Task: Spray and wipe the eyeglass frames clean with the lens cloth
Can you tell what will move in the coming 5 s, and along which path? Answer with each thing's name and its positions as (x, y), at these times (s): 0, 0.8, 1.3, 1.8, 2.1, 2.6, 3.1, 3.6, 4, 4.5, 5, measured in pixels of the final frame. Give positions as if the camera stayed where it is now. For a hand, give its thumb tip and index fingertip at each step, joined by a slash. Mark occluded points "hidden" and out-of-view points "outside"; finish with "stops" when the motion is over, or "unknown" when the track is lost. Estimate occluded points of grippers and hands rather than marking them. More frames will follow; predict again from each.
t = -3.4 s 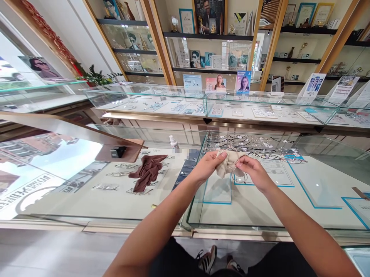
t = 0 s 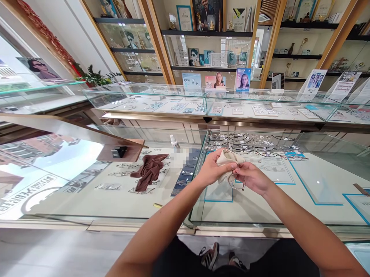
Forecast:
beige lens cloth: (227, 162) (226, 161) (228, 158) (199, 115) (219, 129) (215, 134) (193, 116) (197, 118) (197, 116) (196, 115) (192, 112)
clear pinkish round eyeglasses: (235, 176) (235, 177) (235, 169) (236, 116) (242, 123) (243, 128) (242, 106) (243, 103) (240, 101) (239, 99) (240, 96)
left hand: (239, 164)/(232, 162) (239, 165)/(232, 160) (220, 142)/(227, 152) (228, 115)/(208, 123) (251, 146)/(243, 99) (244, 144)/(240, 117) (230, 123)/(209, 93) (227, 121)/(212, 90) (227, 116)/(214, 88) (220, 112)/(211, 85) (217, 110)/(207, 87)
right hand: (235, 168)/(235, 170) (235, 167)/(234, 169) (238, 163)/(237, 165) (254, 124)/(256, 131) (256, 126)/(261, 134) (259, 128)/(259, 137) (256, 126)/(270, 94) (256, 118)/(267, 89) (257, 113)/(265, 89) (258, 112)/(266, 91) (258, 112)/(269, 89)

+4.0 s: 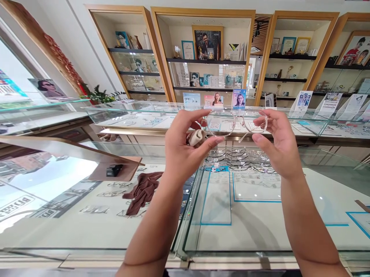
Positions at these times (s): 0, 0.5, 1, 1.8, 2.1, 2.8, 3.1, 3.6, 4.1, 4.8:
left hand: (224, 137)/(212, 113) (218, 133)/(210, 110) (215, 131)/(206, 111) (214, 130)/(206, 114) (214, 129)/(206, 115) (218, 129)/(208, 115) (222, 130)/(209, 115) (215, 128)/(205, 112) (214, 129)/(206, 113) (218, 129)/(207, 115)

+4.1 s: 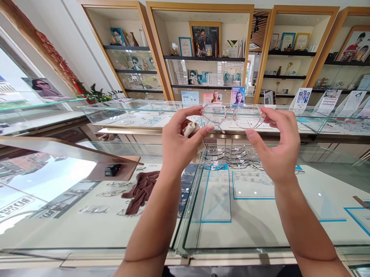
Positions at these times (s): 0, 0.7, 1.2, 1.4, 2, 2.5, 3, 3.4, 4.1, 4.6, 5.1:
beige lens cloth: (190, 130) (193, 133) (193, 134) (193, 134) (190, 130) (198, 132) (197, 134) (195, 137) (196, 138) (200, 138) (200, 138)
clear pinkish round eyeglasses: (232, 115) (233, 116) (232, 117) (232, 117) (232, 115) (229, 115) (226, 115) (224, 116) (225, 117) (229, 119) (231, 119)
left hand: (212, 127)/(204, 111) (216, 127)/(205, 112) (215, 127)/(206, 112) (215, 128)/(206, 112) (212, 126)/(203, 110) (220, 128)/(206, 105) (218, 124)/(194, 103) (216, 126)/(187, 104) (215, 128)/(186, 105) (221, 128)/(194, 108) (221, 130)/(195, 108)
right hand: (250, 128)/(255, 109) (251, 127)/(255, 107) (250, 126)/(252, 110) (250, 126)/(252, 110) (250, 128)/(257, 106) (247, 131)/(253, 106) (246, 130)/(256, 103) (244, 129)/(252, 104) (266, 122)/(256, 108) (267, 119)/(258, 113) (267, 118)/(259, 113)

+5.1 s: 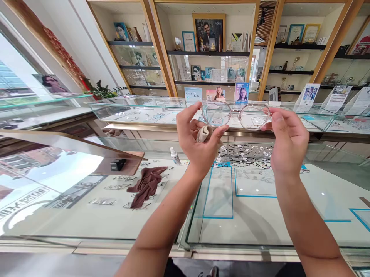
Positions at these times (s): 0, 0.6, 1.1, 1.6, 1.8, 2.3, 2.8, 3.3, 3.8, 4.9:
beige lens cloth: (203, 134) (204, 135) (205, 135) (206, 134) (207, 132) (206, 133) (207, 134) (205, 135) (206, 138) (215, 160)
clear pinkish round eyeglasses: (236, 115) (237, 115) (237, 116) (238, 115) (235, 115) (235, 116) (238, 116) (236, 116) (237, 119) (236, 128)
left hand: (225, 126)/(198, 104) (225, 127)/(200, 104) (227, 126)/(202, 104) (228, 127)/(204, 103) (227, 126)/(203, 100) (227, 129)/(201, 102) (231, 132)/(204, 104) (232, 131)/(202, 104) (233, 133)/(203, 108) (232, 124)/(236, 130)
right hand: (274, 114)/(265, 109) (275, 111)/(266, 110) (274, 110)/(266, 112) (274, 109)/(265, 114) (275, 112)/(264, 114) (275, 111)/(264, 114) (284, 108)/(250, 109) (276, 109)/(260, 122) (269, 111)/(262, 119) (237, 139)/(238, 116)

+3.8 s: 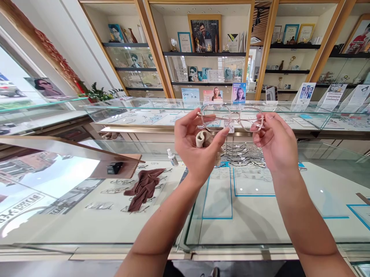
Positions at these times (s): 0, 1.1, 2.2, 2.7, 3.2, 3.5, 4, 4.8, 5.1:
beige lens cloth: (202, 139) (212, 161) (219, 171) (217, 161) (216, 170) (217, 169) (219, 169) (224, 183) (220, 185)
clear pinkish round eyeglasses: (232, 119) (232, 129) (250, 151) (290, 153) (288, 154) (286, 151) hidden hidden hidden
left hand: (229, 133)/(198, 109) (228, 125)/(233, 130) (251, 150)/(246, 154) (232, 169)/(224, 163) (233, 174)/(224, 166) (234, 173)/(223, 167) (236, 173)/(224, 168) (237, 167)/(235, 173) (237, 166)/(233, 172)
right hand: (264, 111)/(257, 119) (233, 139)/(233, 116) (257, 151)/(255, 151) (290, 147)/(287, 148) (288, 151)/(285, 153) (287, 151)/(283, 152) (284, 146)/(278, 144) (243, 171)/(230, 163) (242, 174)/(230, 166)

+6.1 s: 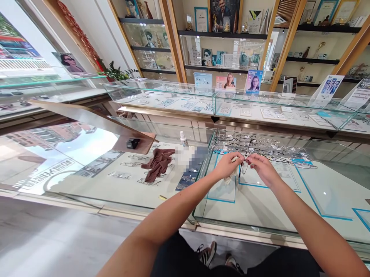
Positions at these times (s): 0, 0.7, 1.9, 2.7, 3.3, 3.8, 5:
beige lens cloth: (231, 171) hidden hidden (229, 180) stops
dark thin-rimmed eyeglasses: (246, 158) (245, 159) (245, 155) (280, 143) (277, 144) (256, 143) (249, 153)
small white spray bottle: (184, 140) (184, 140) (184, 140) (184, 140) (184, 137) (217, 138) (229, 154)
left hand: (244, 157)/(242, 163) (227, 145)/(229, 148) (242, 162)/(242, 162) (237, 157)/(234, 155) (189, 138)/(186, 136) (223, 135)/(220, 140) (230, 144)/(228, 161)
right hand: (247, 158)/(248, 160) (248, 161)/(250, 164) (255, 153)/(255, 154) (285, 144)/(283, 146) (279, 145)/(278, 146) (252, 144)/(253, 147) (248, 152)/(249, 155)

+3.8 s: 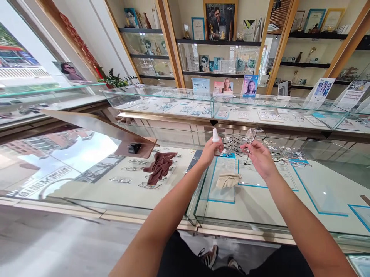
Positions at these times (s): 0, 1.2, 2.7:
dark thin-rimmed eyeglasses: (253, 144) (246, 154) (249, 153)
small white spray bottle: (216, 141) (227, 155) (193, 141)
left hand: (221, 138)/(219, 142) (229, 146)/(227, 162) (198, 143)/(193, 140)
right hand: (249, 145)/(250, 149) (245, 153)/(246, 156) (248, 151)/(251, 153)

